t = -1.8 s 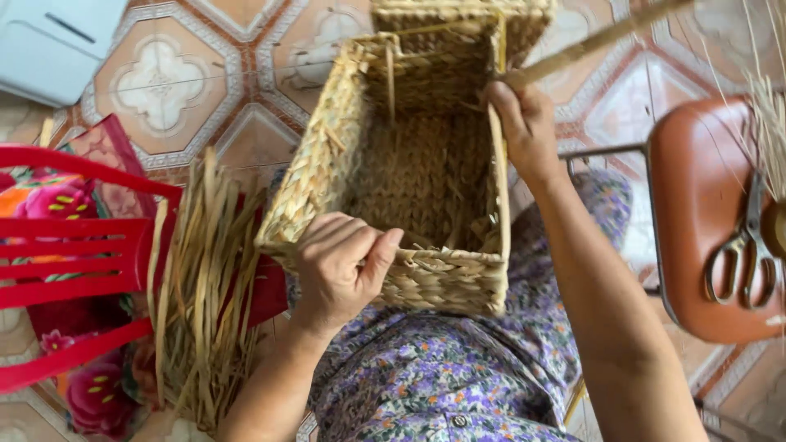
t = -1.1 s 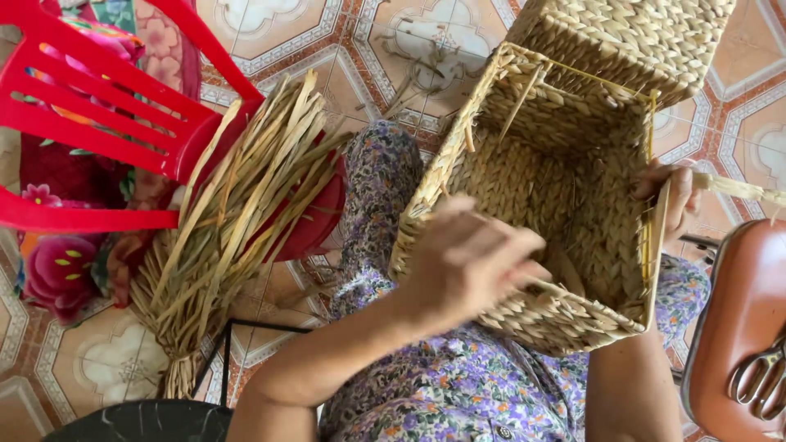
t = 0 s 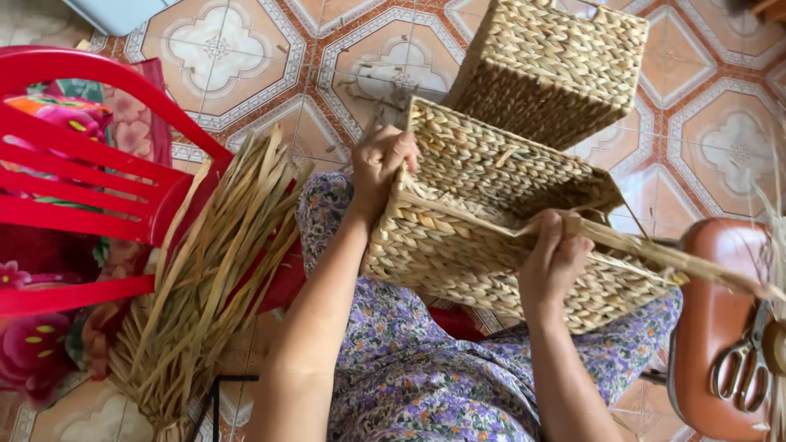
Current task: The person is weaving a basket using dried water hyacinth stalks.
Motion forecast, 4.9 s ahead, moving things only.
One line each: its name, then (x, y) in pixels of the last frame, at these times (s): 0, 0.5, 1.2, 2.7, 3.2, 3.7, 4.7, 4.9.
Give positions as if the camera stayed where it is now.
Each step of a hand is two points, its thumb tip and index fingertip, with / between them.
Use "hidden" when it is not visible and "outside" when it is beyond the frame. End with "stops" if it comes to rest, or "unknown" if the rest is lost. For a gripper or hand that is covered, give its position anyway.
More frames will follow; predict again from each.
unfinished woven basket with wire rim: (510, 221) (516, 218) (517, 210) (512, 187) (515, 190) (526, 191) stops
long dried water hyacinth strand: (589, 231) (579, 256) (579, 194) (488, 88) (453, 82) (459, 90) (389, 267) (371, 291)
left hand: (406, 132)/(411, 158) (403, 194)/(410, 181) (392, 195)/(400, 183) (406, 187)/(402, 176) (404, 187)/(395, 164) (402, 185)/(401, 163) (401, 174)/(398, 162) (402, 173)/(401, 164)
right hand: (560, 209)/(544, 217) (561, 243)/(553, 237) (643, 190)/(632, 177) (508, 51)/(485, 63) (463, 81)/(450, 97) (437, 126)/(433, 141) (373, 358)/(357, 351) (412, 273)/(374, 255)

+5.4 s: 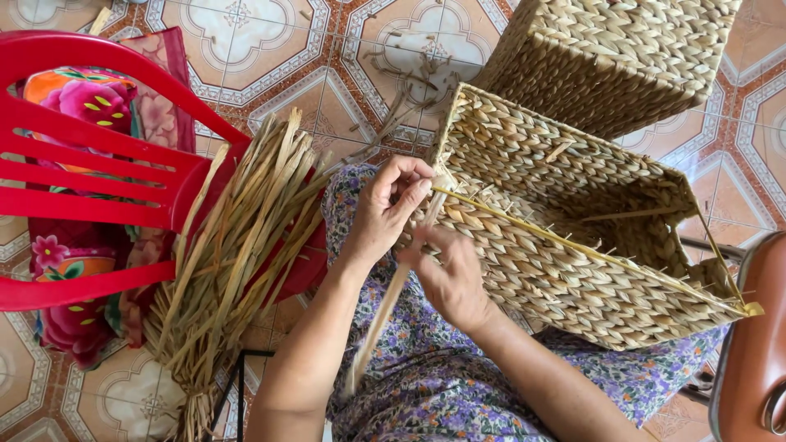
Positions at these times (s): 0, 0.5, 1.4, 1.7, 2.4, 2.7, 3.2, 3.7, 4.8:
long dried water hyacinth strand: (391, 295) (536, 295) (571, 87) (550, 108) (499, 123) (484, 135) (463, 136) (441, 268) (586, 310)
left hand: (428, 184)/(430, 177) (424, 191)/(437, 191) (447, 209)/(440, 200) (448, 215)/(440, 206) (440, 210)/(438, 184) (445, 201)/(442, 195) (439, 190)/(433, 185) (440, 189)/(433, 184) (437, 192)/(442, 193)
right hand: (411, 265)/(403, 259) (522, 267)/(508, 259) (619, 39)/(590, 55) (555, 70)/(531, 97) (480, 117)/(468, 146) (488, 159)/(491, 160) (443, 266)/(436, 254) (427, 287)/(424, 270) (567, 316)/(543, 298)

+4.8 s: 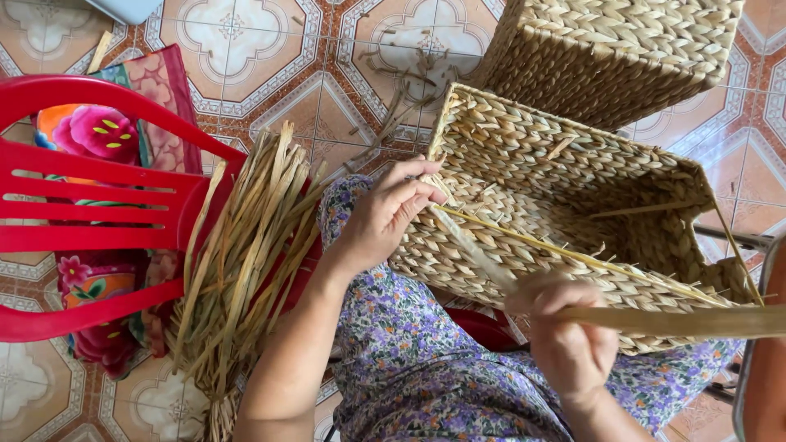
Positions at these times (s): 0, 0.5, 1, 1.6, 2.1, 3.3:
long dried water hyacinth strand: (589, 316) (512, 70) (518, 64) (513, 84) (488, 104) (465, 122)
left hand: (428, 198)/(435, 198) (445, 207)/(445, 205) (450, 204)/(441, 207) (450, 216)/(438, 199) (444, 213)/(433, 197) (434, 188)/(431, 191)
right hand: (568, 324)/(543, 305) outside outside/(545, 17) (503, 93)/(487, 121) (476, 116)/(463, 143) (449, 223)/(443, 207)

